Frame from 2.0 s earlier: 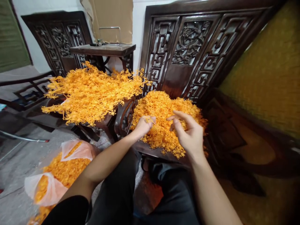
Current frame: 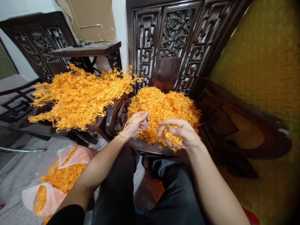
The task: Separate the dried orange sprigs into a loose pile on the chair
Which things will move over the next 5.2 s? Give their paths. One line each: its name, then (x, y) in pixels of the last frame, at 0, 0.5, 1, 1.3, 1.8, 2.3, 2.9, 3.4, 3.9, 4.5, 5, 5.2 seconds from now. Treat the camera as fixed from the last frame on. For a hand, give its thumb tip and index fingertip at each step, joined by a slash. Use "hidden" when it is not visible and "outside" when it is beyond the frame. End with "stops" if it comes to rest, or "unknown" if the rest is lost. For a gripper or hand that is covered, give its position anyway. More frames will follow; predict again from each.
dried orange sprig with thin stems: (132, 124) (136, 125) (135, 126) (145, 132) (224, 164) (185, 179) hidden hidden hidden hidden hidden hidden
left hand: (148, 113)/(149, 121) (151, 110)/(150, 118) (152, 112)/(151, 119) (160, 114)/(157, 124) (191, 166)/(182, 165) (165, 160)/(163, 156) (160, 160)/(159, 158) (146, 144)/(146, 139) (97, 103)/(95, 101) (106, 97)/(100, 91) (107, 99)/(101, 94) (107, 99)/(102, 94)
right hand: (169, 130)/(158, 124) (188, 108)/(182, 110) unknown

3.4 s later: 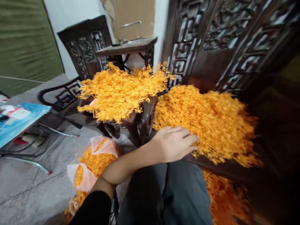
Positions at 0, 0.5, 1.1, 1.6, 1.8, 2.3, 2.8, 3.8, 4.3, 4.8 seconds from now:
long branched dried orange sprig: hidden hidden (152, 88) (153, 85) (153, 85) (156, 75) (146, 77) hidden hidden hidden
left hand: (198, 150)/(193, 143) (131, 99)/(129, 97) (141, 93)/(133, 87) (140, 95)/(133, 90) (140, 95)/(134, 90) (141, 96)/(135, 91) (140, 100)/(135, 91) (138, 95)/(129, 88) (140, 96)/(133, 88) (257, 119)/(241, 105)

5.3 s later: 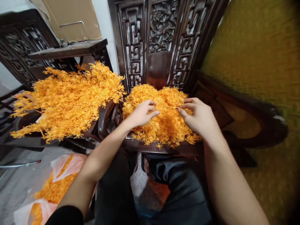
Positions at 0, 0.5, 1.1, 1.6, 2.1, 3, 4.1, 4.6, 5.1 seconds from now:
long branched dried orange sprig: (165, 114) (160, 126) (161, 129) (161, 129) (161, 135) (156, 137) (162, 125) (170, 138) (167, 148)
left hand: (159, 112)/(156, 116) (167, 121)/(155, 128) (157, 121)/(162, 125) (152, 125)/(151, 127) unknown
right hand: (179, 109)/(178, 109) (171, 122)/(165, 118) (171, 125)/(168, 124) (169, 136)/(169, 132) (176, 136)/(174, 137) (167, 140)/(167, 141) (162, 118)/(157, 117) (171, 115)/(167, 124) (159, 143)/(156, 148)

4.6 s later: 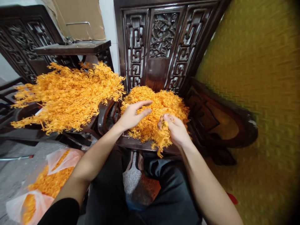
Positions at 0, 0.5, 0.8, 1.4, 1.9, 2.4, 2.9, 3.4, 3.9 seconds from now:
long branched dried orange sprig: (163, 134) (159, 143) (155, 142) (157, 137) (163, 143) (151, 133) (147, 132) (151, 128) (151, 116)
left hand: (154, 113)/(156, 105) (153, 135)/(153, 133) (143, 128)/(144, 129) (150, 130)/(157, 126) (159, 152)/(160, 129) (154, 143)/(144, 138) (149, 135)/(144, 135) (152, 132)/(142, 136) (151, 116)/(143, 125)
right hand: (165, 114)/(162, 123) (153, 138)/(151, 143) (149, 144)/(147, 147) (150, 137)/(154, 143) (151, 141)/(156, 147) (150, 134)/(149, 129) (150, 131)/(145, 126) (170, 112)/(170, 116) (166, 106)/(165, 104)

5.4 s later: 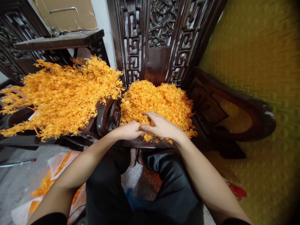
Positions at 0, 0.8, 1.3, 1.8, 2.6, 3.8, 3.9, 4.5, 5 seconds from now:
long branched dried orange sprig: (149, 133) (152, 134) (151, 124) (147, 115) (147, 106) (146, 104) (148, 104) (152, 107) (153, 112)
left hand: (147, 132)/(141, 137) (150, 137)/(141, 142) (149, 130)/(142, 137) (145, 111)/(142, 120) (146, 103)/(142, 111) (144, 99)/(139, 111) (146, 99)/(142, 110) (152, 104)/(146, 113) (153, 115)/(144, 121)
right hand: (143, 122)/(142, 115) (155, 109)/(154, 112) (160, 101)/(165, 110) (166, 96)/(163, 101) (149, 104)/(152, 98) (185, 102)/(182, 101) (181, 103)/(178, 100) (162, 94)/(156, 95) (164, 93)/(160, 97)

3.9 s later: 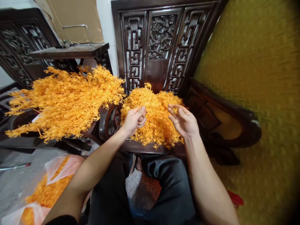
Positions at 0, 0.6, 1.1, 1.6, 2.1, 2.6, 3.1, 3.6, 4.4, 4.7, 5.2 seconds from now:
long branched dried orange sprig: (147, 110) (151, 113) (151, 118) (146, 125) (143, 118) (151, 122) (152, 127) (153, 124) (149, 122) (150, 126) (150, 115)
left hand: (146, 105)/(142, 115) (151, 109)/(145, 117) (151, 119)/(143, 125) (146, 122)/(137, 127) (142, 113)/(137, 120) (151, 121)/(141, 127) (151, 127)/(140, 131) (152, 126)/(142, 131) (149, 122)/(141, 130) (150, 125)/(141, 133) (149, 116)/(144, 125)
right hand: (177, 110)/(175, 107) (160, 102)/(154, 102) (162, 100)/(158, 103) (173, 102)/(170, 107) (178, 107)/(170, 109) (159, 109)/(159, 107) unknown

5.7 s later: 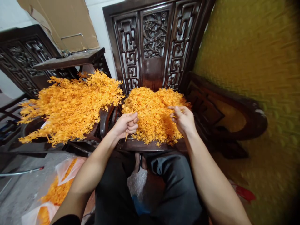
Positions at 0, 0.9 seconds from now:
right hand: (177, 102)/(179, 107) (167, 101)/(167, 103)

